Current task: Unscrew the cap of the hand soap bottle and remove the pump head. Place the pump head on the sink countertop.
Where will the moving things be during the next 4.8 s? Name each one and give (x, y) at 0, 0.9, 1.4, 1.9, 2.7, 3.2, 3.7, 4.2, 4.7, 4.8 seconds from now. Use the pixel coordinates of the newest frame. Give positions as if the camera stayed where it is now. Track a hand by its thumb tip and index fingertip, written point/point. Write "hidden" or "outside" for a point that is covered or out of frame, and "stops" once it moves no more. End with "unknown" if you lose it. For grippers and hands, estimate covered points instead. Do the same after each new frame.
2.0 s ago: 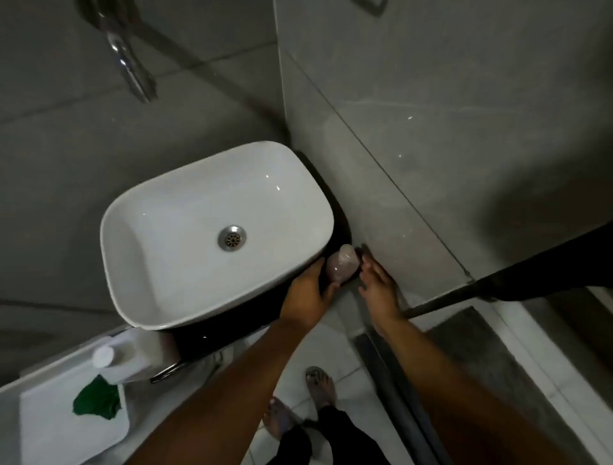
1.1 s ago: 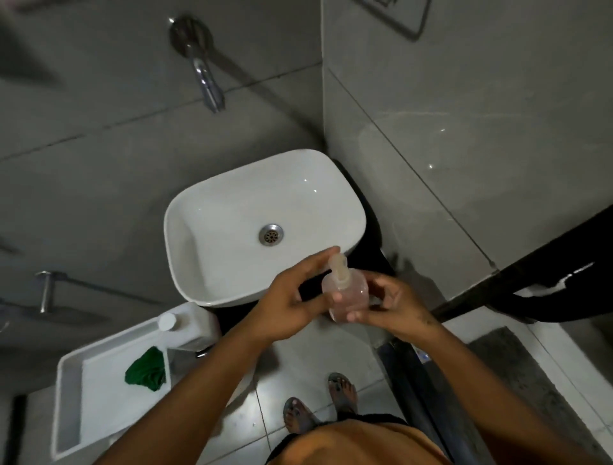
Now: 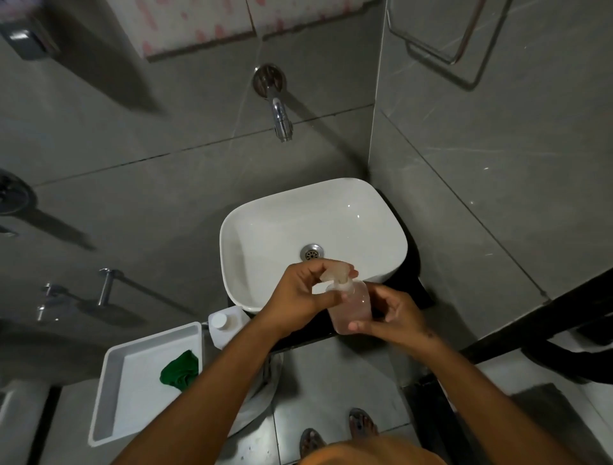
pink hand soap bottle: (350, 308) (345, 303) (354, 298) (392, 303) (404, 310) (394, 313) (403, 291) stops
soap pump head with tube: (341, 278) (329, 266) (304, 245) (303, 327) (309, 322) stops
left hand: (350, 294)/(349, 271) (338, 286)/(333, 269) (311, 256)/(301, 239) (304, 331)/(297, 325) (298, 356)/(314, 345) (346, 334)/(343, 335) (395, 310)/(393, 296) (398, 303)/(395, 298) (399, 308)/(388, 298) (391, 318)/(377, 307)
right hand: (348, 321)/(351, 281) (344, 317)/(347, 279) (353, 316)/(356, 278) (392, 327)/(396, 289) (409, 339)/(407, 297) (398, 339)/(397, 305) (403, 316)/(407, 282) (418, 302)/(418, 278) (421, 307)/(426, 288) (419, 316)/(426, 304)

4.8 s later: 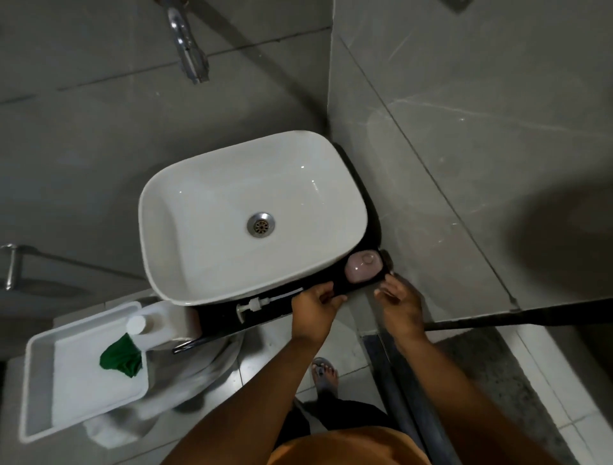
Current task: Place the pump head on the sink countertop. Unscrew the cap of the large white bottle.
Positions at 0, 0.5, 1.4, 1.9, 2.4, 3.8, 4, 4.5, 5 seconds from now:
large white bottle: (163, 325) (163, 325) (140, 345) (153, 341) (152, 339) (123, 379) (117, 387) (125, 376) (155, 359)
white bottle cap: (136, 324) (136, 324) (111, 336) (117, 336) (120, 328) (209, 325) (204, 322) stops
left hand: (345, 298)/(331, 285) (183, 384)/(151, 366) (151, 366)/(118, 330) (158, 364)/(130, 326) (161, 358)/(128, 320) (135, 401)/(98, 365) (126, 411)/(89, 376) (137, 400)/(99, 366) (166, 386)/(134, 352)
right hand: (375, 293)/(383, 279) (206, 337)/(204, 341) (100, 366)/(116, 337) (93, 368)/(106, 319) (94, 365)/(112, 312) (210, 338)/(213, 331) (204, 327)/(208, 325) (249, 326)/(248, 317) (280, 303)/(283, 305)

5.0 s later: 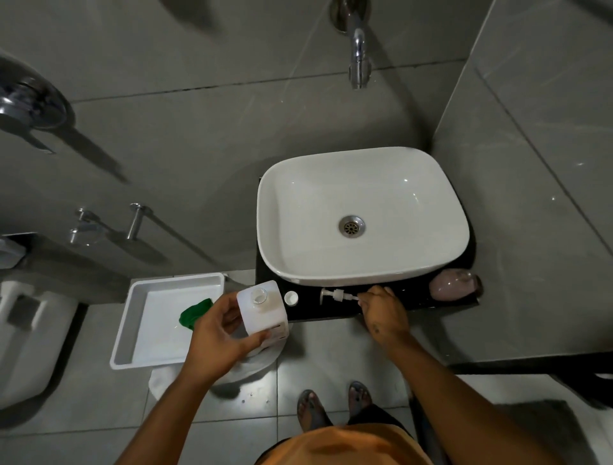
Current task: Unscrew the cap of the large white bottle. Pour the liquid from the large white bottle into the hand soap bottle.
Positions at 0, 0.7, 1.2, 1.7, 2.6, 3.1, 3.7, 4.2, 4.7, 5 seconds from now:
pink hand soap bottle: (453, 285) (453, 285) (452, 288) (390, 279) (365, 270) (364, 267) (362, 266) (363, 268) (364, 272) (367, 274)
large white bottle: (263, 313) (290, 307) (312, 299) (313, 250) (280, 233) (275, 228) (271, 225) (271, 224) (272, 225) (275, 227)
left hand: (268, 339)/(251, 300) (293, 337)/(282, 297) (323, 331)/(302, 284) (316, 281)/(311, 222) (287, 269)/(301, 209) (283, 263)/(296, 210) (279, 261)/(294, 209) (278, 261)/(296, 208) (281, 263)/(298, 212) (281, 263)/(301, 213)
right hand: (364, 300)/(363, 304) (430, 298)/(482, 299) (426, 297)/(462, 274) (371, 307)/(395, 254) (352, 295)/(365, 238) (349, 294)/(365, 238) (349, 292)/(363, 237) (349, 293)/(362, 237) (348, 297)/(364, 242) (348, 298)/(366, 245)

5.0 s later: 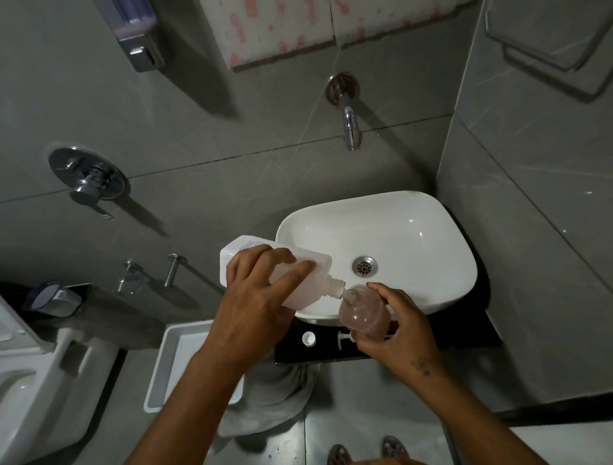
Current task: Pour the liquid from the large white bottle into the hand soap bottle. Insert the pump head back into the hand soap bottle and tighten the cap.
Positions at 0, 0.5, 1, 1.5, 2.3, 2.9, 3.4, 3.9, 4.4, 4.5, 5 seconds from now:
pink hand soap bottle: (365, 312) (366, 314) (367, 315) (366, 315) (365, 313) (377, 316) (400, 333) (395, 335) (396, 332) (398, 331) (410, 333)
large white bottle: (282, 272) (281, 272) (279, 272) (278, 272) (282, 269) (277, 304) (259, 335) (263, 333) (264, 331) (273, 329) (273, 329)
left hand: (289, 303)/(302, 260) (289, 304)/(302, 259) (289, 307)/(303, 260) (285, 304)/(301, 260) (290, 302)/(306, 258) (284, 329)/(274, 287) (261, 353)/(257, 321) (264, 353)/(262, 319) (268, 363)/(258, 321) (271, 369)/(253, 331) (353, 359)/(356, 339)
right hand: (351, 336)/(364, 285) (354, 339)/(366, 287) (353, 341)/(366, 289) (353, 340)/(365, 290) (352, 338)/(363, 287) (365, 345)/(378, 296) (389, 367)/(397, 316) (384, 366)/(395, 318) (384, 364)/(395, 313) (387, 364)/(397, 315) (398, 363)/(411, 313)

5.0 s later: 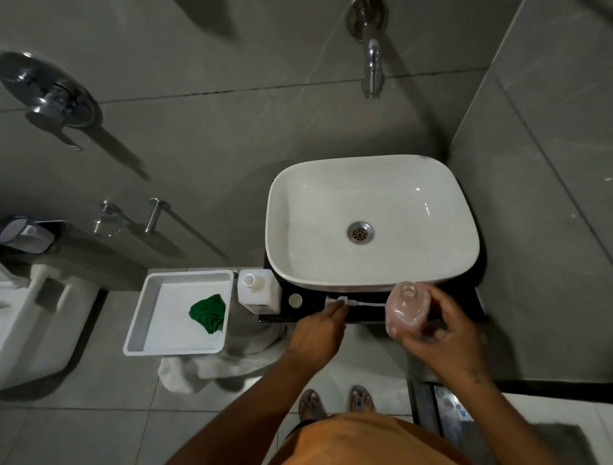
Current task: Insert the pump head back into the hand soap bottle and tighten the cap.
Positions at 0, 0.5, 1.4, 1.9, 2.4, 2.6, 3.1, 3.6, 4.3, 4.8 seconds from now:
pink hand soap bottle: (407, 310) (426, 317) (406, 317) (392, 312) (385, 305) (383, 301) (379, 299) (377, 300) (412, 331) (443, 319)
soap pump head with tube: (343, 302) (351, 315) (389, 288) (406, 287) (397, 270) (395, 263) (391, 266) (387, 267) (426, 293) (458, 303)
left hand: (340, 325)/(345, 306) (339, 322)/(341, 317) (369, 288)/(390, 271) (400, 310)/(400, 288) (391, 293)/(393, 265) (388, 288)/(388, 260) (384, 289)/(384, 260) (391, 293)/(389, 263) (405, 347)/(425, 286) (458, 326)/(454, 303)
right hand: (390, 339)/(411, 289) (410, 345)/(432, 294) (391, 343)/(412, 291) (377, 337)/(399, 284) (371, 330)/(391, 278) (369, 325)/(390, 274) (365, 323)/(388, 269) (365, 325)/(386, 271) (433, 347)/(403, 296) (466, 320)/(458, 312)

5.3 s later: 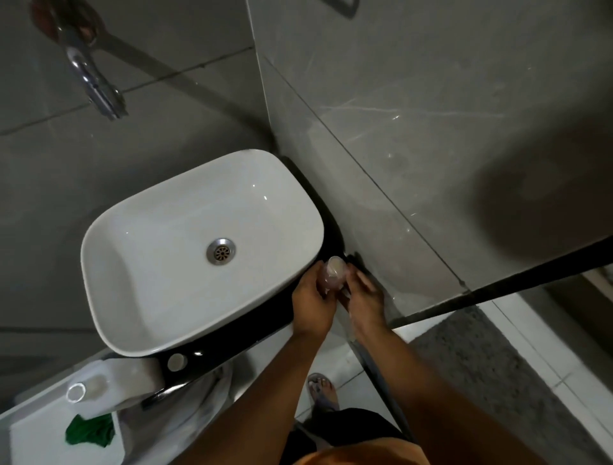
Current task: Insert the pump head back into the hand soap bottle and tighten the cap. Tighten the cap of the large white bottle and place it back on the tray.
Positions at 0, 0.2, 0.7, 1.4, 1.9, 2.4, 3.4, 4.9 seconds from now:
large white bottle: (117, 384) (117, 384) (117, 384) (111, 387) (119, 407) (174, 379) (165, 367) (75, 422)
white bottle cap: (177, 361) (177, 361) (177, 361) (174, 365) (150, 388) (172, 373) (149, 358) (63, 392)
left hand: (330, 289)/(324, 263) (333, 287)/(323, 260) (300, 333)/(284, 306) (125, 423)/(86, 379) (144, 426)/(115, 387) (194, 400)/(166, 355) (193, 383)/(152, 347) (94, 434)/(46, 417)
right hand: (347, 269)/(343, 262) (347, 269)/(345, 263) (336, 310)/(336, 307) (170, 378)/(183, 354) (170, 393)/(143, 385) (192, 364)/(168, 366) (165, 370)/(174, 338) (99, 371)/(95, 382)

